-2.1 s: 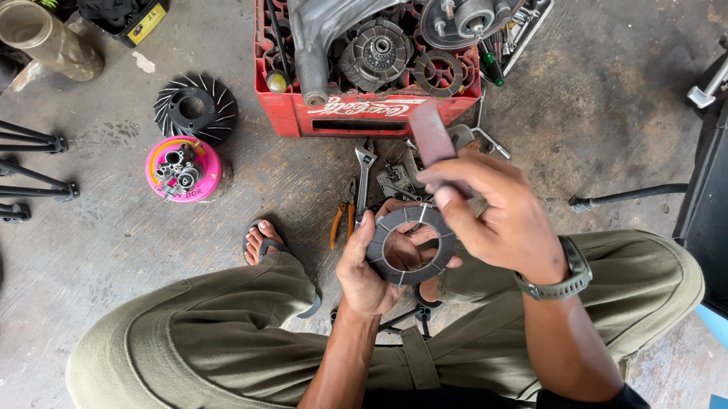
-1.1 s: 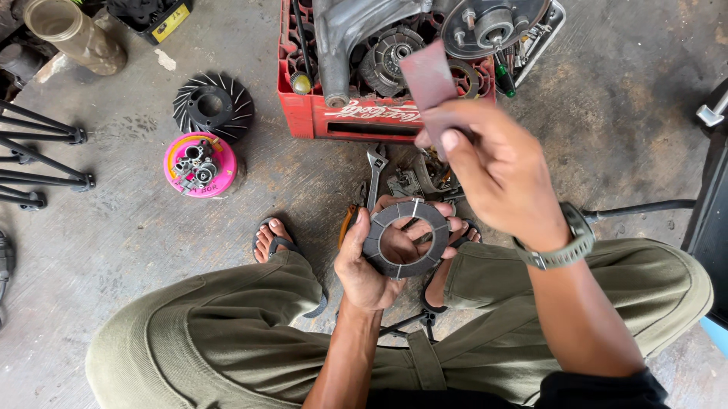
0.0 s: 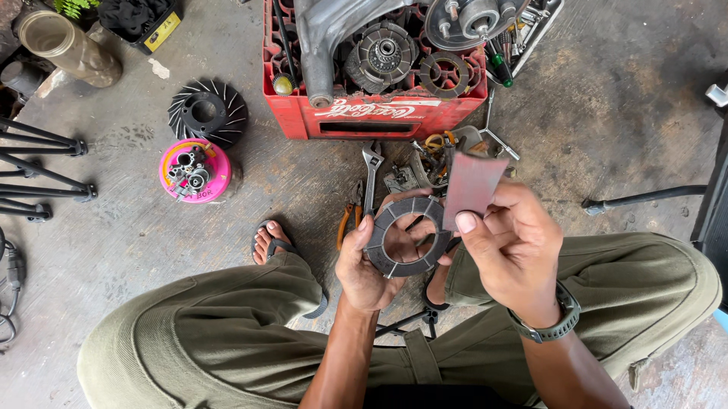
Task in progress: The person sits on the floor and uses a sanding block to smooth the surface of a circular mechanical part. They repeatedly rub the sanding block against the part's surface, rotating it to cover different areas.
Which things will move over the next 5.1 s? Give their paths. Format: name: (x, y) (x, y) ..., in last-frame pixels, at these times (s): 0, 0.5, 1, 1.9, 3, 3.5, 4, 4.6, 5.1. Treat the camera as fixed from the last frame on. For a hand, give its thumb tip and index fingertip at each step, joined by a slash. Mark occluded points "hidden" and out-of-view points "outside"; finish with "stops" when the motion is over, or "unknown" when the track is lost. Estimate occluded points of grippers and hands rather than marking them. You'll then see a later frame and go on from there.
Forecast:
dark grooved clutch friction ring: (408, 236) (400, 241) (398, 240) (402, 241) stops
reddish sandpaper sanding block: (471, 191) (415, 206) (407, 206) (415, 208) stops
left hand: (371, 219)/(427, 191) (375, 219)/(421, 190) (373, 214)/(415, 186) (390, 212)/(430, 197) (387, 214)/(426, 213) (391, 218)/(426, 212) (391, 219)/(425, 214) (390, 212)/(428, 204) (391, 219)/(425, 214)
right hand: (465, 222)/(473, 200) (420, 225)/(434, 224) (412, 218)/(420, 225) (422, 218)/(427, 227) (418, 216)/(420, 231) (420, 213)/(421, 227) (416, 215)/(425, 229) (414, 223)/(427, 238) (421, 220)/(425, 231)

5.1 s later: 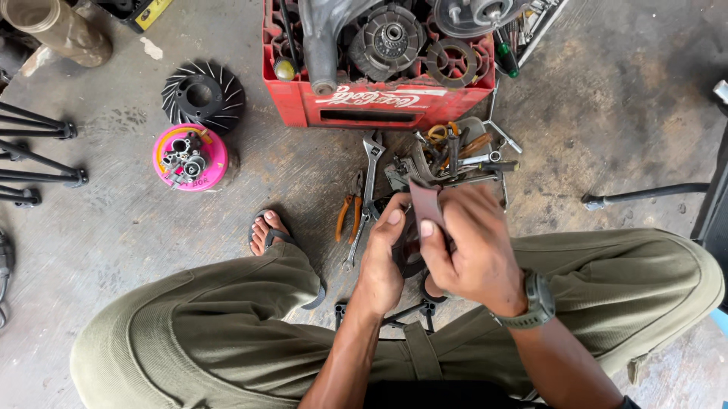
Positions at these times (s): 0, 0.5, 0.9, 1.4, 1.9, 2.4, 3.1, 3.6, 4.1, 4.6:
dark grooved clutch friction ring: (409, 244) (405, 246) (405, 246) (406, 246) (406, 245) (413, 247) (423, 253) (425, 246) (420, 236) (414, 239)
reddish sandpaper sanding block: (427, 209) (422, 211) (419, 199) (423, 202) (426, 207) (527, 153) (446, 173) (496, 190) (429, 199) (419, 200)
left hand: (400, 217)/(433, 211) (397, 216)/(430, 209) (395, 217)/(427, 207) (398, 219)/(429, 214) (397, 221)/(424, 203) (375, 218)/(446, 212) (392, 218)/(442, 218) (389, 224)/(448, 208) (384, 214)/(432, 187) (389, 215)/(438, 185)
right hand: (431, 219)/(435, 230) (426, 223)/(428, 231) (424, 212)/(434, 225) (429, 217)/(436, 228) (434, 220)/(435, 230) (532, 176)/(512, 180) (417, 243)/(446, 183) (487, 210)/(482, 183) (442, 221)/(441, 209) (430, 223)/(441, 227)

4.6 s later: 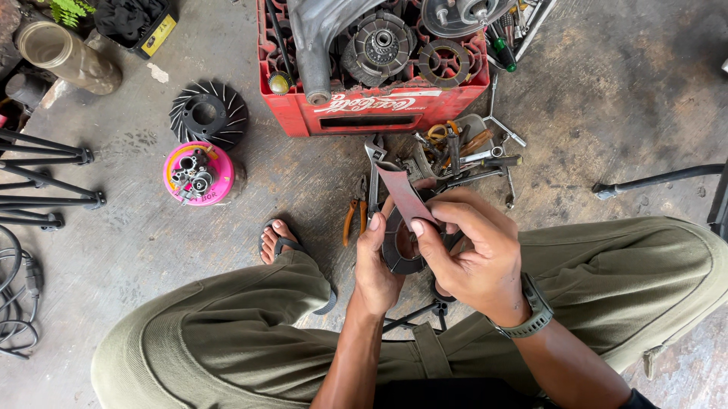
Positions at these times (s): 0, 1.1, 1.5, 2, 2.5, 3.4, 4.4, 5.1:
reddish sandpaper sanding block: (406, 199) (407, 202) (406, 199) (411, 198) (428, 190) (418, 207) (414, 212) (408, 200)
left hand: (378, 215)/(428, 183) (382, 217)/(423, 184) (381, 210)/(420, 184) (385, 210)/(425, 189) (384, 215)/(426, 192) (390, 216)/(429, 200) stops
right hand: (418, 220)/(430, 224) (417, 221)/(428, 226) (412, 212)/(421, 225) (413, 207)/(427, 227) (443, 200)/(423, 210) (422, 208)/(429, 219) (422, 213)/(422, 223) (415, 203)/(419, 213)

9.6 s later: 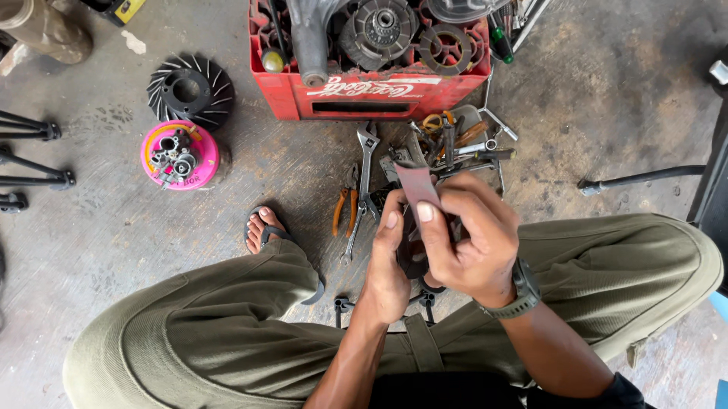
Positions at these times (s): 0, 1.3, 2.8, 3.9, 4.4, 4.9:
reddish sandpaper sanding block: (420, 194) (417, 195) (417, 199) (414, 210) (413, 205) (417, 200)
left hand: (399, 214)/(439, 197) (395, 210)/(434, 196) (392, 212)/(432, 196) (388, 210)/(429, 191) (385, 208)/(432, 187) (392, 212)/(434, 195)
right hand: (430, 199)/(429, 209) (423, 200)/(427, 210) (426, 205)/(423, 210) (422, 213)/(417, 219) (425, 210)/(421, 215) (426, 205)/(425, 215)

